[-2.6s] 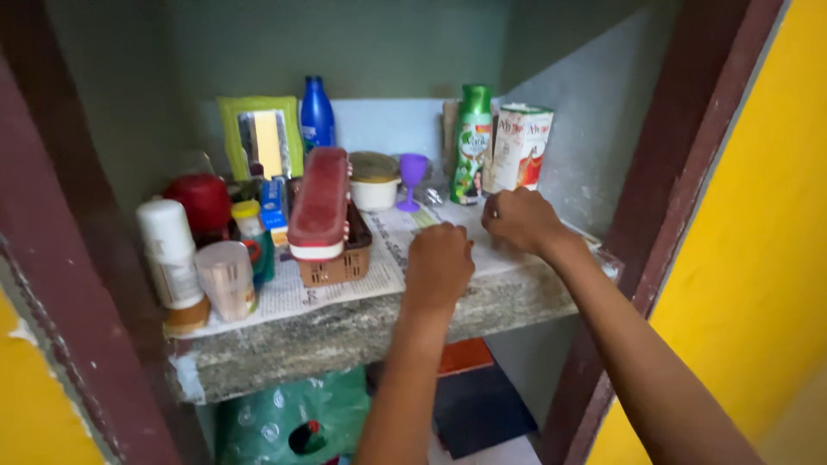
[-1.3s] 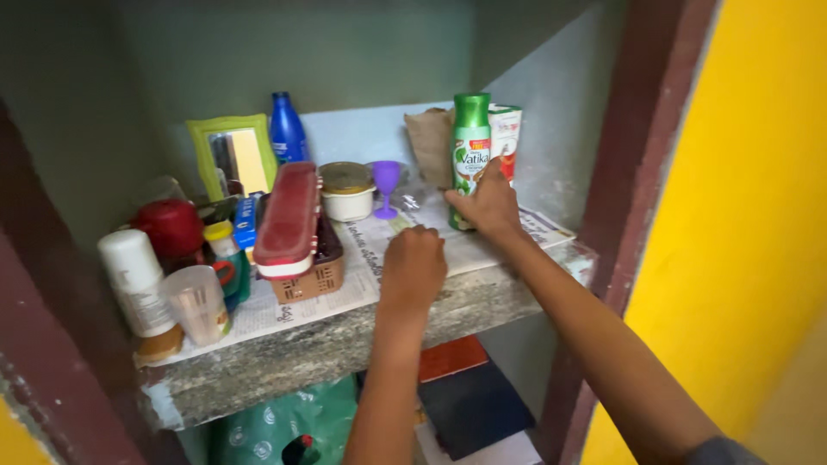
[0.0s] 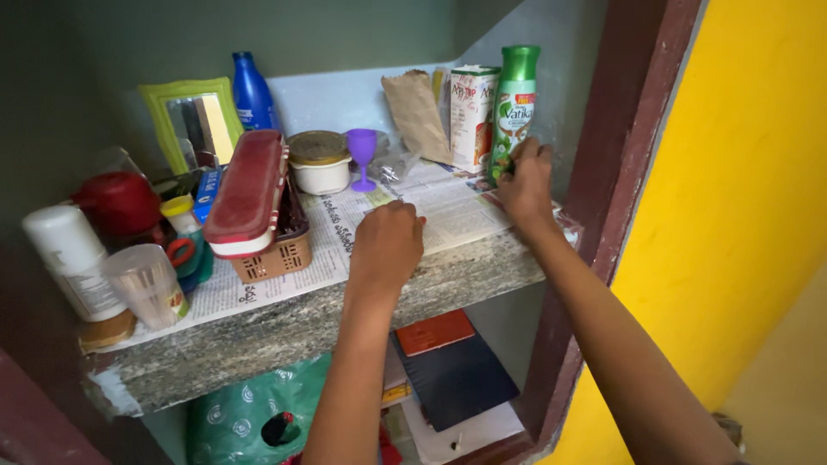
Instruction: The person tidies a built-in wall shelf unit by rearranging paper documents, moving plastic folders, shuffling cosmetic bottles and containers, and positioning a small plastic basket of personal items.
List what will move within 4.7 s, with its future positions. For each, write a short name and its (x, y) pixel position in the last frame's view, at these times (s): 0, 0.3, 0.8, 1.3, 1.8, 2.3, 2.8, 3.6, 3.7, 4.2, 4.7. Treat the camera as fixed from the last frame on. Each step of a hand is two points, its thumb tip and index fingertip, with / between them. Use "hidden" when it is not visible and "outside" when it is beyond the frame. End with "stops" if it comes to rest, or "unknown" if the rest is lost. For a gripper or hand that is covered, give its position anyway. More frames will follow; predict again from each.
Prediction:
left hand: (421, 219)/(411, 226) (418, 218)/(410, 225) (420, 218)/(410, 224) (410, 223)/(393, 223) (408, 227)/(389, 221) (407, 222)/(390, 220) (392, 196)/(398, 177) (326, 226)/(232, 208) (327, 226)/(238, 209) (130, 290)/(96, 295) (172, 303)/(107, 282)
right hand: (511, 173)/(521, 153) (500, 179)/(503, 158) (486, 186)/(498, 155) (484, 187)/(498, 157) (484, 190)/(499, 160) (486, 185)/(498, 164) (498, 176)/(488, 170) (492, 184)/(488, 184) stops

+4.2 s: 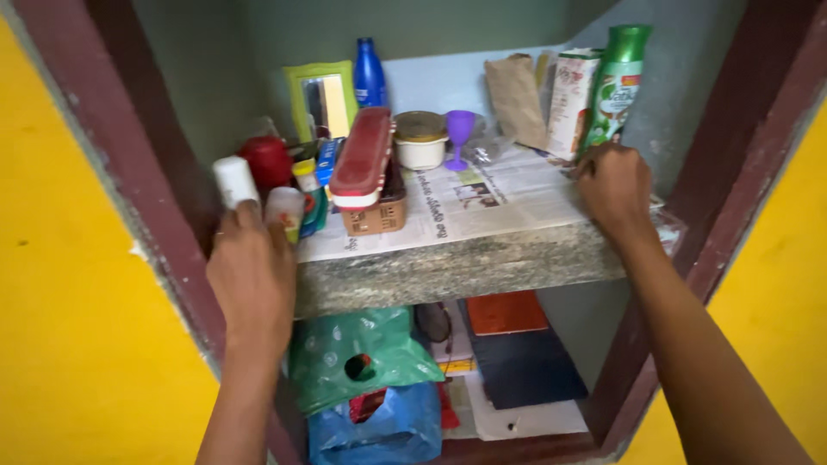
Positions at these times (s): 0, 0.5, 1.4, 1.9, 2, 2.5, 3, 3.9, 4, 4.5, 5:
small translucent plastic container: (284, 212) (286, 212) (279, 163) (269, 177) (267, 179) (259, 190) stops
brown plastic basket of personal items: (377, 201) (377, 201) (377, 201) (377, 201) (377, 201) (377, 201) (393, 191) (393, 184) (393, 184) (394, 185) (382, 185)
left hand: (276, 216)/(256, 216) (301, 232)/(262, 208) (287, 188)/(268, 124) (262, 182)/(246, 159) (262, 176)/(247, 153) (360, 142)/(303, 126) (419, 204)/(351, 157) (399, 203)/(355, 149) (404, 200)/(353, 150) (411, 201)/(357, 149) (376, 176)/(334, 160)

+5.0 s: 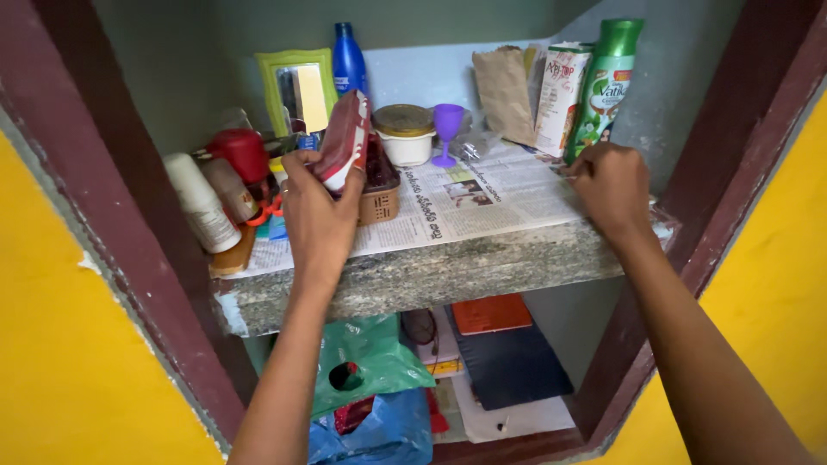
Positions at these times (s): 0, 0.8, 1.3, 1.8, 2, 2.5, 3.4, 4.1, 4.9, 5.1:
long box with red lid: (344, 139) (351, 139) (350, 131) (408, 127) (451, 128) (431, 128) (402, 129) (399, 127) (397, 100) (397, 100)
left hand: (357, 174)/(312, 158) (342, 183)/(319, 150) (343, 199)/(318, 140) (353, 192)/(337, 158) (351, 190)/(338, 156) (355, 192)/(342, 160) (353, 191)/(343, 166) (337, 185)/(330, 165) (306, 191)/(284, 159) (271, 173)/(274, 166)
right hand: (579, 170)/(572, 165) (585, 151)/(571, 144) (348, 205)/(336, 151) (406, 141)/(411, 118) (427, 127)/(441, 113) (409, 113)/(422, 110) (417, 146)/(409, 126) (425, 142)/(417, 123) (408, 134)/(417, 109) (326, 186)/(382, 135)

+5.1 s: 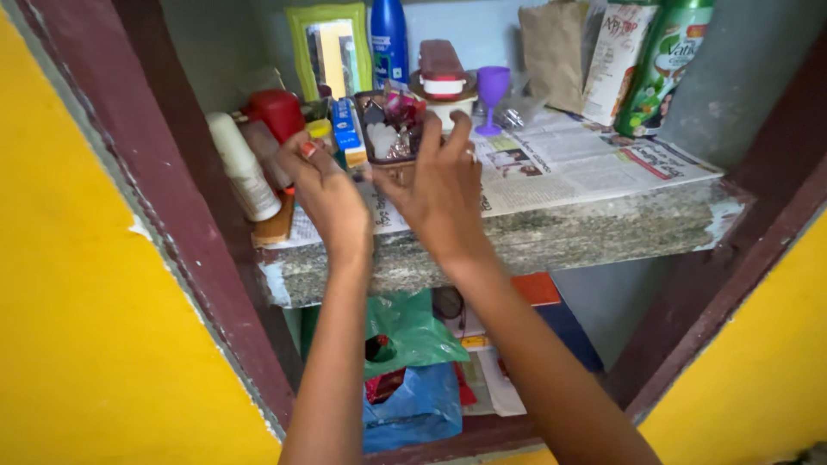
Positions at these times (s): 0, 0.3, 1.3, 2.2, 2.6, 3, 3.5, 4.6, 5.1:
brown plastic basket of personal items: (393, 138) (399, 144) (418, 189) (515, 189) (529, 172) (533, 158) (551, 151) (566, 134) (569, 132)
left hand: (310, 146)/(312, 139) (305, 146)/(312, 138) (354, 164)/(353, 146) (404, 172)/(378, 148) (413, 188)/(400, 137) (419, 199)/(414, 136) (445, 187)/(439, 174) (486, 177)/(460, 151) (485, 191)/(470, 145)
right hand: (370, 162)/(434, 108) (378, 184)/(429, 142) (426, 237)/(484, 198) (573, 232)/(610, 164) (595, 201)/(615, 156) (601, 168)/(614, 169) (600, 155)/(623, 166) (603, 144)/(631, 139) (624, 160)/(612, 143)

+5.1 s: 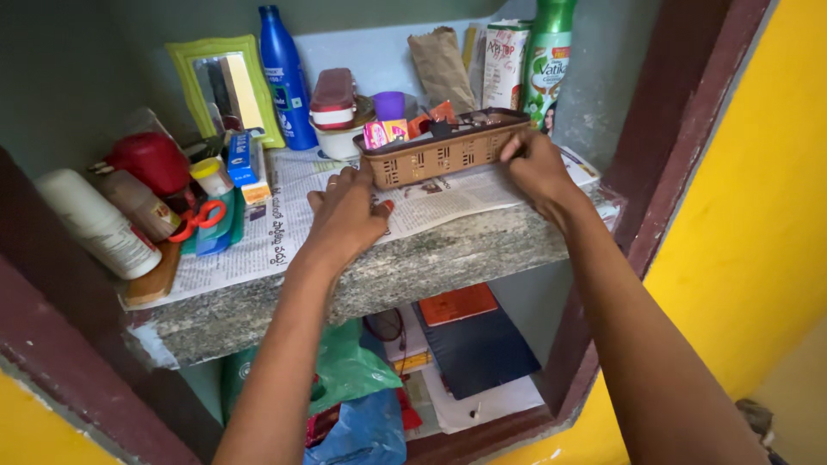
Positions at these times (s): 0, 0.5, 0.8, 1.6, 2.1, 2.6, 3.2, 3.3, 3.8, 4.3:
brown plastic basket of personal items: (443, 149) (438, 150) (439, 150) (432, 148) (409, 153) stops
dark-framed eyeglasses: hidden hidden hidden hidden hidden hidden (413, 130) (384, 168) (312, 181) (306, 177)
left hand: (388, 210)/(368, 165) (374, 203)/(361, 169) (374, 205)/(364, 166) (373, 213)/(359, 161) (356, 195)/(351, 186) (353, 193)/(345, 177) (325, 221)/(316, 205) (295, 225)/(287, 210) (286, 224)/(279, 220) (280, 221)/(275, 218)
right hand: (515, 166)/(503, 151) (506, 162)/(503, 143) (504, 157)/(507, 133) (501, 169)/(509, 138) (511, 147)/(522, 151) (448, 126)/(427, 110) (427, 140)/(417, 128) (402, 163)/(386, 149) (348, 196)/(313, 177) (308, 208)/(316, 188)

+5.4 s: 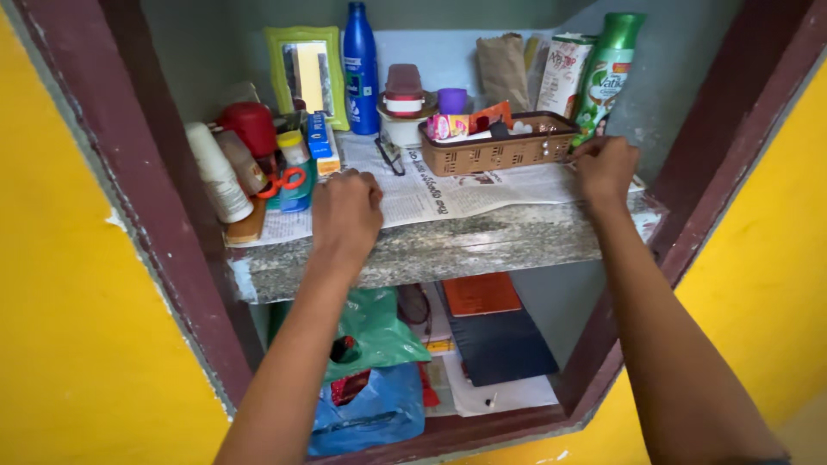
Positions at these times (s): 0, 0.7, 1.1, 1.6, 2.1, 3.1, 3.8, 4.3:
blue and yellow toothpaste box: (322, 142) (322, 142) (322, 142) (322, 142) (322, 142) (322, 130) (316, 119) (358, 141)
left hand: (374, 194)/(377, 195) (466, 182)/(454, 180) (468, 184)/(450, 180) (466, 181)/(455, 192) (345, 158)/(308, 112) (333, 159)/(328, 119) (334, 122)/(302, 97) (340, 135)/(330, 104)
right hand: (580, 156)/(578, 151) (557, 163)/(567, 145) (555, 165)/(569, 148) (561, 164)/(559, 160) (572, 136)/(573, 133) (409, 146)/(404, 137) (357, 167)/(366, 105) (350, 162)/(357, 120)

